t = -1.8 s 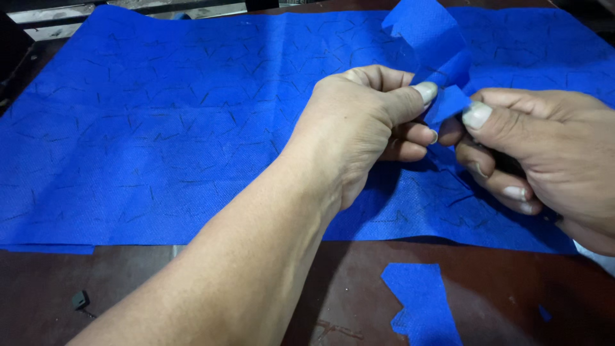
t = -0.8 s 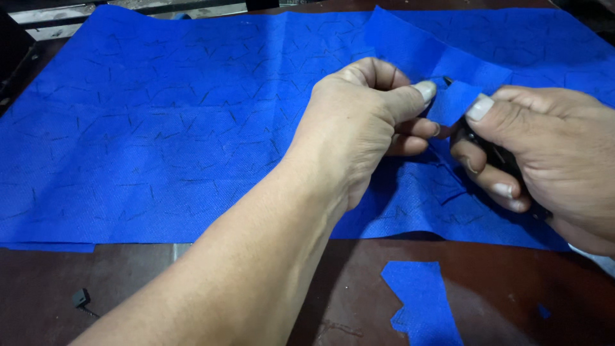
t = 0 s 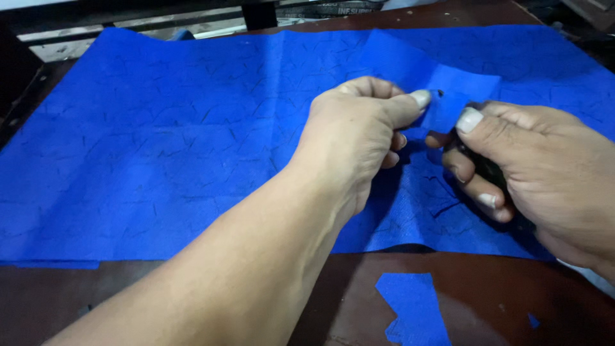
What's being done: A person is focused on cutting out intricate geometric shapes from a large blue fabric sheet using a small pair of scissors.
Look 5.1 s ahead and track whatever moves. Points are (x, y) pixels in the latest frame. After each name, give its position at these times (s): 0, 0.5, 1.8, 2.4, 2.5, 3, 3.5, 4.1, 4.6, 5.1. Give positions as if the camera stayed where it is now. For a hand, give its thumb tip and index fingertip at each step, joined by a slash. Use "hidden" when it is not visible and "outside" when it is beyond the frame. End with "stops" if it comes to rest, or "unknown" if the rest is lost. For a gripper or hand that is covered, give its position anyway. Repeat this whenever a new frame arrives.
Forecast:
black thread snips: (483, 163) (480, 163) (486, 163) (485, 162) (490, 163) (499, 154) (485, 167) (484, 165) (484, 167) (497, 153)
small blue fabric piece: (434, 84) (431, 77) (431, 79) (429, 79) (426, 81) (412, 72) (410, 104) (435, 79) (425, 75) (426, 96)
left hand: (431, 94)/(405, 105) (429, 88)/(408, 96) (442, 93)/(424, 113) (439, 91)/(424, 108) (424, 92)/(414, 106) (398, 98)/(406, 86) (392, 98)/(392, 91) (415, 89)/(402, 89) (408, 86)/(399, 94) (421, 90)/(407, 109)
right hand: (456, 110)/(433, 150) (459, 108)/(428, 141) (457, 108)/(447, 141) (453, 113)/(444, 145) (467, 107)/(446, 150) (482, 104)/(446, 133) (459, 117)/(425, 156) (455, 110)/(420, 153) (455, 112)/(420, 157) (476, 98)/(453, 123)

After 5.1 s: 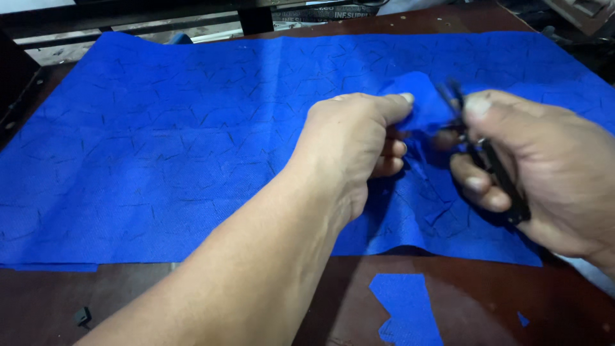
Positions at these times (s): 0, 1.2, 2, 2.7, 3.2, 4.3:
black thread snips: (488, 157) (489, 150) (470, 164) stops
small blue fabric piece: (418, 101) (414, 98) (411, 88) (415, 96) (418, 97) (426, 100)
left hand: (414, 96)/(400, 114) (409, 103)/(406, 110) (409, 97)/(398, 116) (407, 100)/(397, 119) (407, 97)/(397, 118) (414, 115)/(409, 121)
right hand: (467, 104)/(445, 128) (490, 90)/(437, 124) (444, 113)/(414, 153) (447, 110)/(421, 155) (445, 114)/(414, 158) (440, 118)/(431, 158)

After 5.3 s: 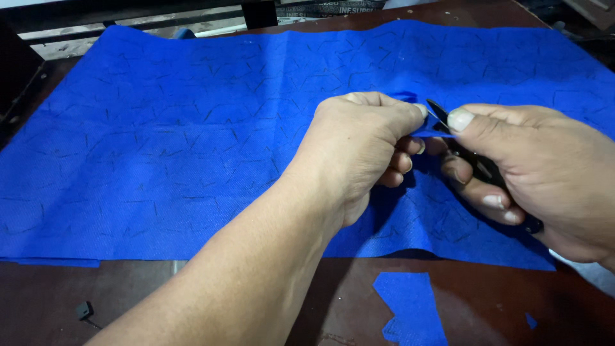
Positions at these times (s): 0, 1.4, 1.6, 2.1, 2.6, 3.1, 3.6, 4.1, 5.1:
black thread snips: (482, 166) (486, 162) (488, 160) (483, 161) (497, 151) (495, 155) (501, 148) (500, 148) (508, 143)
small blue fabric piece: (428, 117) (406, 102) (408, 99) (417, 116) (438, 135) (424, 122) (442, 128) (448, 131) (431, 105)
left hand: (423, 112)/(420, 121) (377, 87)/(388, 92) (397, 90)/(382, 85) (411, 99)/(401, 95) (445, 120)/(432, 120) (429, 96)/(418, 106) (441, 129)/(433, 107) (449, 126)/(429, 131) (426, 100)/(415, 105)
right hand: (451, 116)/(453, 162) (465, 102)/(434, 143) (472, 103)/(437, 141) (475, 101)/(434, 139) (452, 133)/(460, 139) (455, 122)/(437, 119) (458, 123)/(466, 132) (457, 110)/(475, 142) (463, 121)/(456, 118)

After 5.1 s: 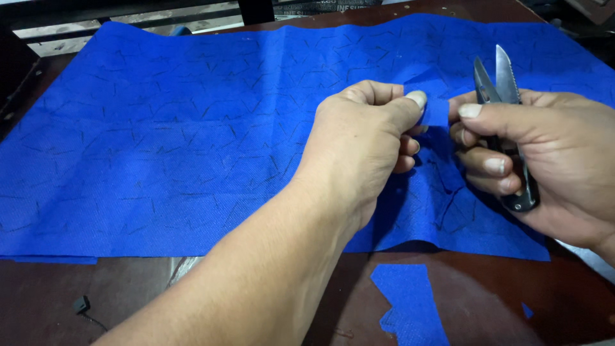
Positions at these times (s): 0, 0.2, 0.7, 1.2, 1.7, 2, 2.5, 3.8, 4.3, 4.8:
black thread snips: (505, 136) (505, 137) (489, 145) (487, 157) (489, 158) (487, 158) (488, 159) (482, 163) (482, 163) (482, 157)
small blue fabric piece: (429, 99) (429, 98) (422, 93) (416, 94) (418, 102) (413, 98) (407, 95) (407, 110) (408, 110) (400, 94)
left hand: (423, 94)/(412, 99) (422, 98)/(409, 100) (417, 105)/(412, 96) (418, 94)/(409, 97) (420, 93)/(405, 94) (415, 91)/(404, 99) (400, 84)/(394, 84) (405, 104)/(404, 98) (408, 104)/(406, 97) (393, 87)/(382, 86)
right hand: (461, 116)/(454, 112) (460, 110)/(456, 112) (490, 82)/(449, 137) (458, 109)/(437, 146) (466, 109)/(436, 140) (469, 108)/(433, 141) (456, 113)/(431, 156) (436, 121)/(428, 168) (434, 123)/(432, 167) (448, 115)/(424, 158)

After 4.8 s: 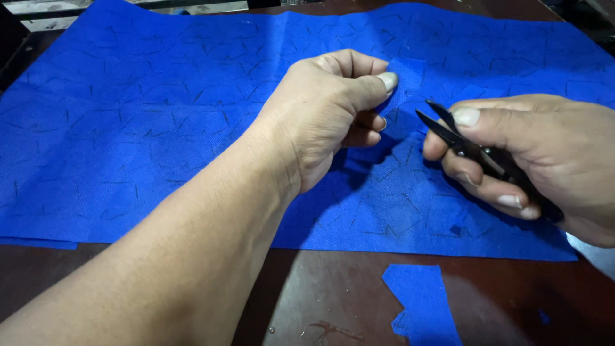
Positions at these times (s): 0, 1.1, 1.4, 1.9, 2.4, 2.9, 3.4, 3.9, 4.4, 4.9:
black thread snips: (486, 159) (486, 165) (485, 161) (501, 152) (514, 142) (532, 133) (513, 144) (506, 145) (502, 151) (501, 158)
small blue fabric piece: (405, 86) (414, 101) (406, 92) (394, 82) (444, 126) (471, 118) (435, 93) (281, 74) (206, 102) (140, 142)
left hand: (398, 79)/(386, 78) (413, 93)/(405, 91) (401, 84)/(391, 81) (386, 90)/(383, 64) (416, 137)/(435, 100) (460, 116)/(462, 113) (425, 79)/(420, 85) (260, 95)/(264, 57) (202, 117)/(187, 96) (135, 125)/(123, 152)
right hand: (453, 112)/(425, 156) (438, 119)/(431, 163) (447, 114)/(427, 155) (468, 106)/(434, 129) (474, 112)/(462, 101) (485, 113)/(490, 91) (522, 76)/(458, 98) (500, 95)/(458, 104) (492, 106)/(457, 110) (493, 116)/(457, 113)

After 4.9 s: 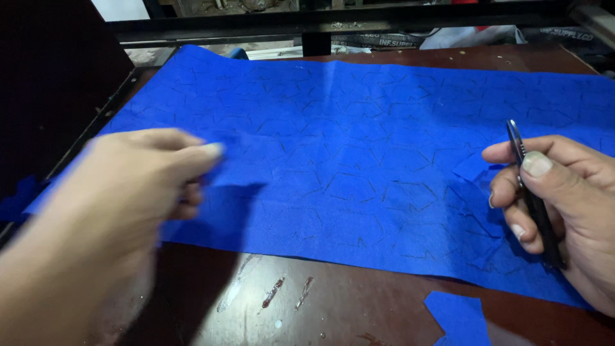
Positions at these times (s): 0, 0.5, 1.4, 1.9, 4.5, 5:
black thread snips: (534, 197) (530, 197) (495, 185) (509, 188) hidden hidden
small blue fabric piece: (221, 163) (72, 223) (76, 240) (64, 215) (138, 269) (138, 269)
large blue fabric sheet: (332, 161) (332, 161) (332, 161) (332, 161) (381, 162) (381, 160)
left hand: (219, 149)/(209, 170) (65, 215)/(54, 206) (52, 222)/(72, 209) (60, 216)/(56, 206) (447, 247)/(411, 213) (446, 233)/(409, 214)
right hand: (525, 159)/(491, 155) (518, 158)/(487, 155) (510, 158)/(480, 151) (508, 169)/(480, 159) unknown

